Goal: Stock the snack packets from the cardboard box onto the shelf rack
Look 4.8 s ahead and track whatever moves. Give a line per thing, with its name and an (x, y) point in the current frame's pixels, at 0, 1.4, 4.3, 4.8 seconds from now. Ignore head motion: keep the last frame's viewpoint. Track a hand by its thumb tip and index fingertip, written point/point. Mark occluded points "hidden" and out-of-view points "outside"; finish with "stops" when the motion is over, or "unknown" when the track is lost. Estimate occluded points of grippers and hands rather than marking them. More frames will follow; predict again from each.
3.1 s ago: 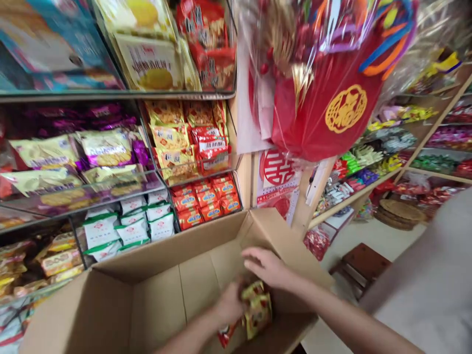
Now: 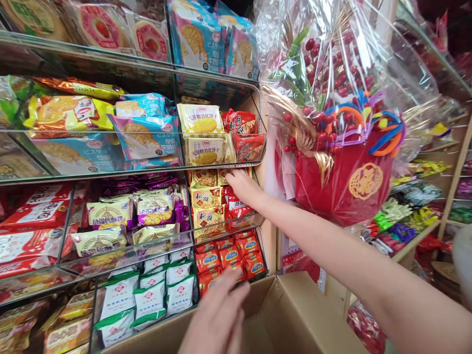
yellow snack packet: (226, 177) (230, 175) (235, 175) (235, 175)
left hand: (232, 308)/(248, 282) (234, 188)/(217, 175) (228, 342)/(228, 332) unknown
right hand: (232, 180)/(226, 181) (233, 189)/(229, 188) (245, 321)/(244, 331) outside/(240, 338)

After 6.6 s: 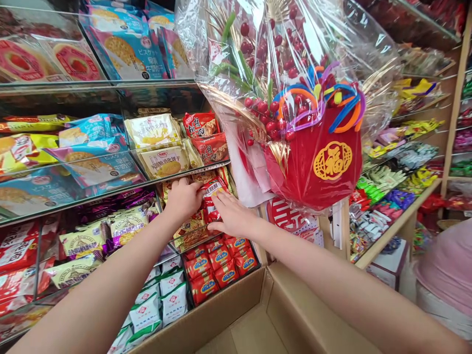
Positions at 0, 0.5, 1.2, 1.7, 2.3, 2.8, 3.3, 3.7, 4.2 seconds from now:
yellow snack packet: hidden hidden hidden hidden outside outside (217, 350) (197, 272) (177, 193)
left hand: (205, 189)/(203, 183) (202, 193)/(203, 186) (206, 201)/(203, 185) outside/(221, 343) outside/(215, 352) outside outside/(196, 311) (188, 277)/(168, 246) (183, 219)/(183, 199)
right hand: (207, 228)/(213, 196) (211, 230)/(212, 200) (210, 237)/(210, 202) outside outside outside outside/(231, 348) (219, 288)/(211, 274) (185, 196)/(185, 193)

